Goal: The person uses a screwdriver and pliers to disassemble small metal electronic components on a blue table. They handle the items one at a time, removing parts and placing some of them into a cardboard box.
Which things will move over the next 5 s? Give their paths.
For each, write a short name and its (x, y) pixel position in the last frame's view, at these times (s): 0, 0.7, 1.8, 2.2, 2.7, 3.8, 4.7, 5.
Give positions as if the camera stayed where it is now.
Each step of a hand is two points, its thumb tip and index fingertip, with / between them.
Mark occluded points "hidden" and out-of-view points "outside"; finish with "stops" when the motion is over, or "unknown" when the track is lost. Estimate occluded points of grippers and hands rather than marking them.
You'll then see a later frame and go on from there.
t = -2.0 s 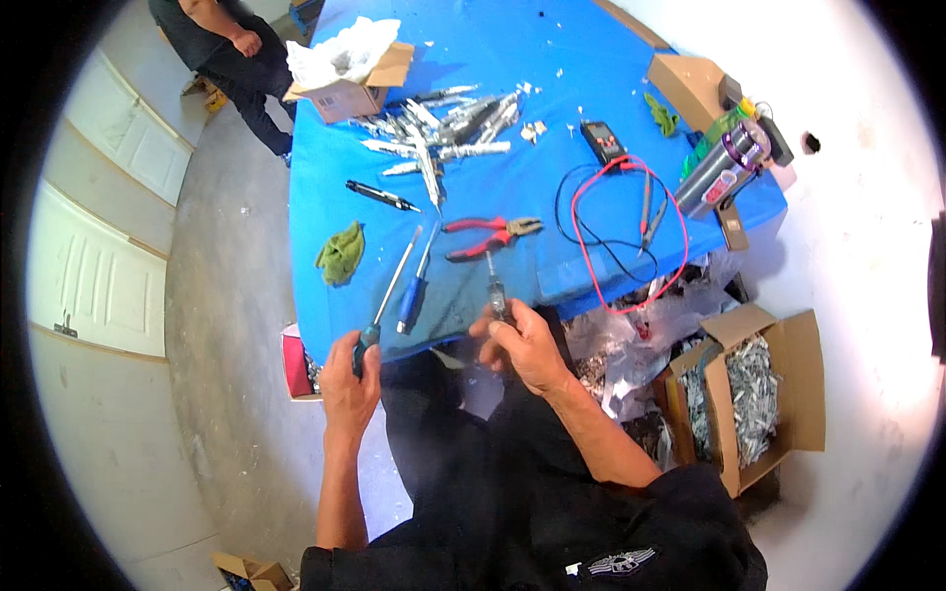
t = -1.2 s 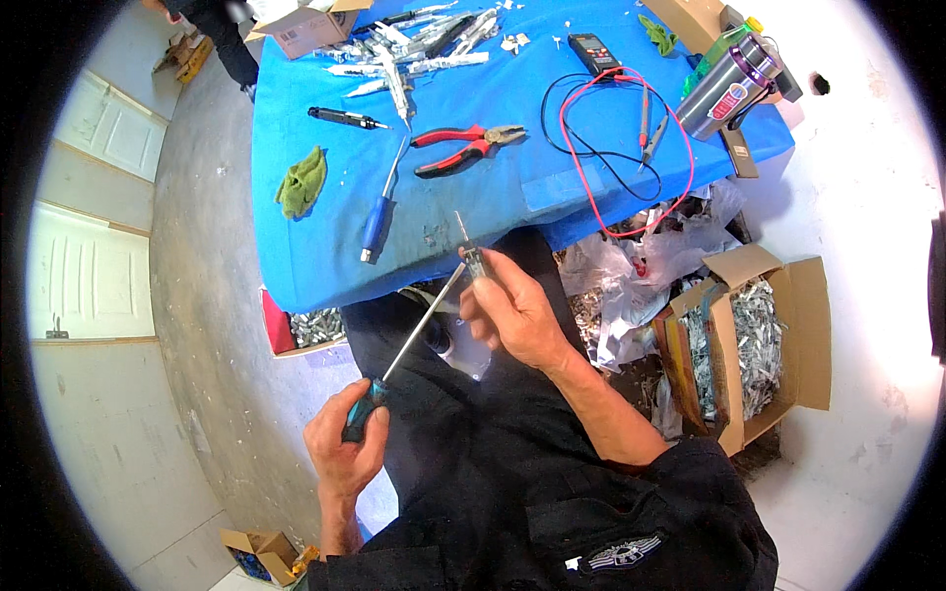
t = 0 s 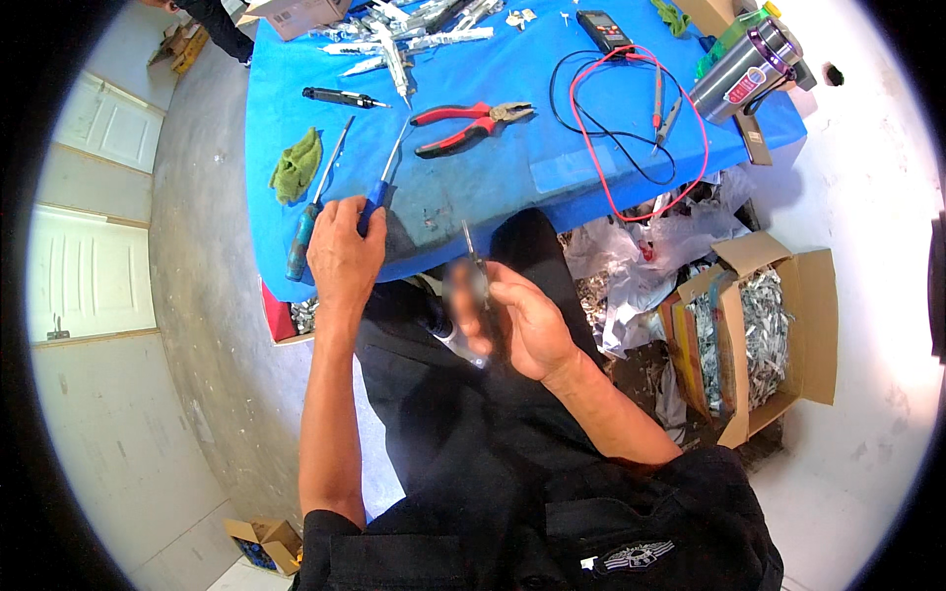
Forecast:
blue-handled screwdriver: (384, 177) (397, 351) (396, 358) (397, 360) (404, 363) (469, 343) (462, 355) (456, 361)
black component with metal shaft: (480, 284) (483, 291) (469, 289) (471, 290) (473, 294) (516, 306) (513, 310) (509, 311)
left hand: (377, 213)/(360, 203) (381, 386)/(372, 355) (381, 389)/(376, 363) (388, 388)/(381, 365) (383, 403)/(395, 375) (460, 367)/(457, 342) (459, 370)/(452, 357) (450, 359)/(454, 374)
right hand: (493, 283)/(463, 275) (497, 288)/(464, 266) (480, 298)/(457, 274) (480, 301)/(459, 274) (482, 307)/(460, 281) (523, 314)/(509, 304) (522, 321)/(510, 303) (520, 322)/(508, 304)

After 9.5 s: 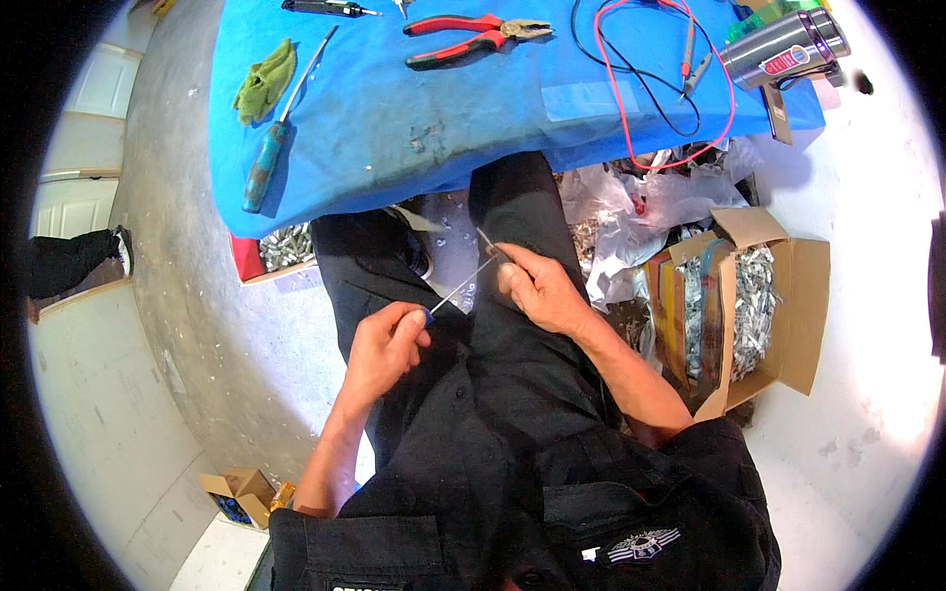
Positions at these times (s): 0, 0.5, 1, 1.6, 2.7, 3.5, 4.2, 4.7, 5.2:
blue-handled screwdriver: (435, 309) (435, 310) (434, 312) (434, 313) (434, 314) (401, 295) (415, 274) (406, 277) (403, 331)
black component with metal shaft: (497, 253) (497, 253) (495, 254) (495, 255) (494, 255) (488, 257) (450, 286) (449, 283) (481, 257)
left hand: (424, 319)/(424, 319) (425, 328)/(417, 311) (431, 329)/(419, 313) (429, 326)/(421, 314) (424, 324)/(423, 314) (429, 315)/(420, 306) (432, 287)/(429, 289) (430, 297)/(426, 295) (398, 356)/(390, 325)
right hand: (505, 269)/(493, 249) (505, 268)/(492, 249) (506, 273)/(492, 251) (504, 269)/(491, 249) (503, 269)/(490, 250) (499, 268)/(480, 252) (453, 304)/(442, 276) (462, 300)/(445, 275) (492, 264)/(467, 248)

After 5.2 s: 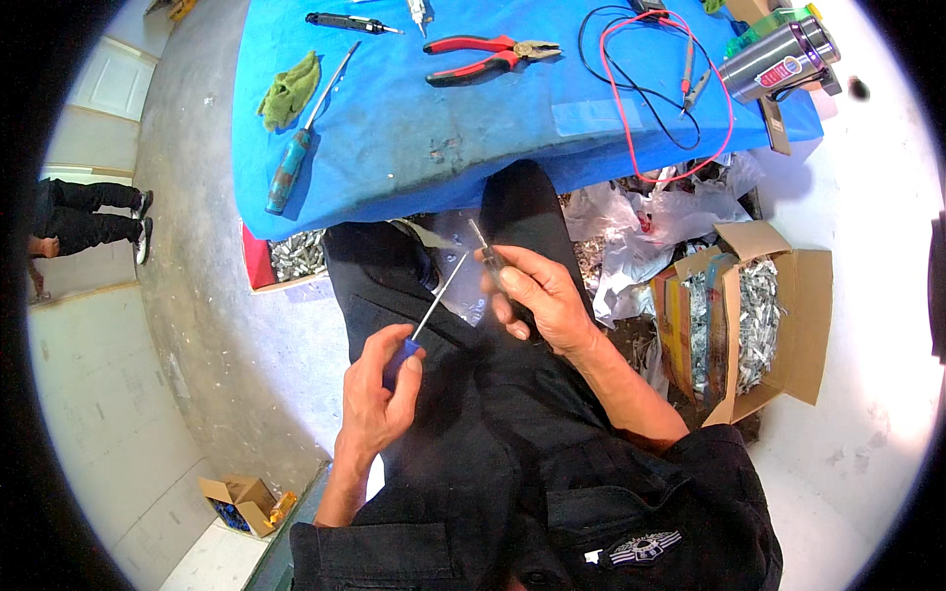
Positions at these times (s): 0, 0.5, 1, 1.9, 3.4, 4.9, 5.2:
blue-handled screwdriver: (417, 334) (422, 335) (420, 333) (419, 336) (417, 339) (427, 287) (418, 284)
black component with metal shaft: (494, 264) (492, 263) (491, 264) (489, 265) (490, 274) (460, 293) (452, 294)
left hand: (411, 358)/(404, 327) (414, 362)/(410, 336) (411, 358)/(410, 333) (413, 359)/(411, 335) (406, 355)/(406, 343) (444, 299)/(435, 289) (434, 293)/(432, 297)
right hand: (505, 271)/(480, 256) (501, 275)/(481, 258) (500, 276)/(481, 259) (498, 279)/(479, 262) (494, 288)/(480, 262) (467, 304)/(449, 283) (459, 308)/(444, 282)

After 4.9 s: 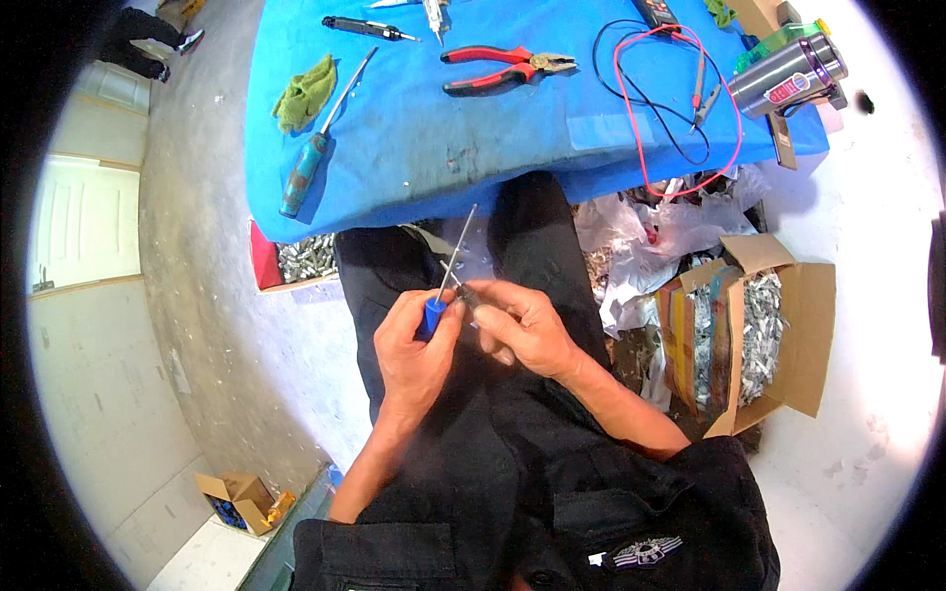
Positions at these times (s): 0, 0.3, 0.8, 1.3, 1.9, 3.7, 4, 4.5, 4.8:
blue-handled screwdriver: (439, 294) (431, 291) (367, 234) outside (280, 105) (404, 363) stops
black component with metal shaft: (471, 301) (464, 302) (498, 248) (484, 259) (504, 231) (468, 284) stops
left hand: (455, 306)/(447, 297) (446, 300)/(444, 305) (395, 250)/(396, 254) outside (296, 118)/(292, 110) (394, 394)/(394, 371) (394, 390)/(396, 368) stops
right hand: (479, 312)/(461, 291) (470, 316)/(456, 290) (505, 266)/(489, 244) (487, 271)/(471, 249) (511, 232)/(487, 220) (481, 295)/(453, 272) stops

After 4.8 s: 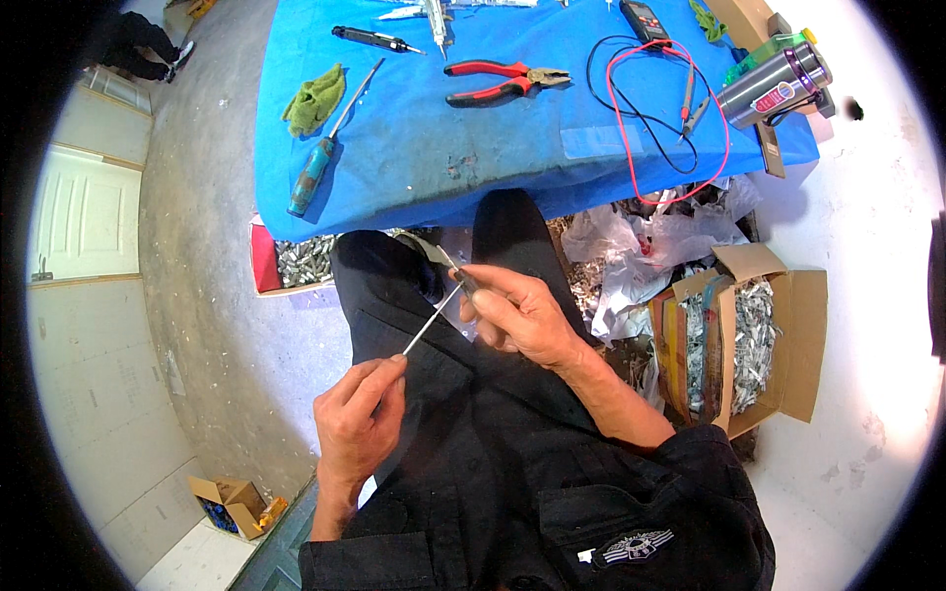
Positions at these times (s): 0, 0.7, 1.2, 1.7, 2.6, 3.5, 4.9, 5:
black component with metal shaft: (467, 284) (467, 284) (468, 284) (476, 283) (476, 287) (476, 292) stops
left hand: (396, 377)/(400, 360) (388, 387)/(402, 356) (396, 367)/(403, 352) (405, 368)/(395, 349) (406, 369)/(396, 352) (413, 375)/(404, 360) stops
right hand: (479, 298)/(456, 275) (471, 305)/(456, 275) (474, 301)/(465, 266) (481, 300)/(470, 268) (481, 304)/(472, 272) (483, 308)/(474, 277) stops

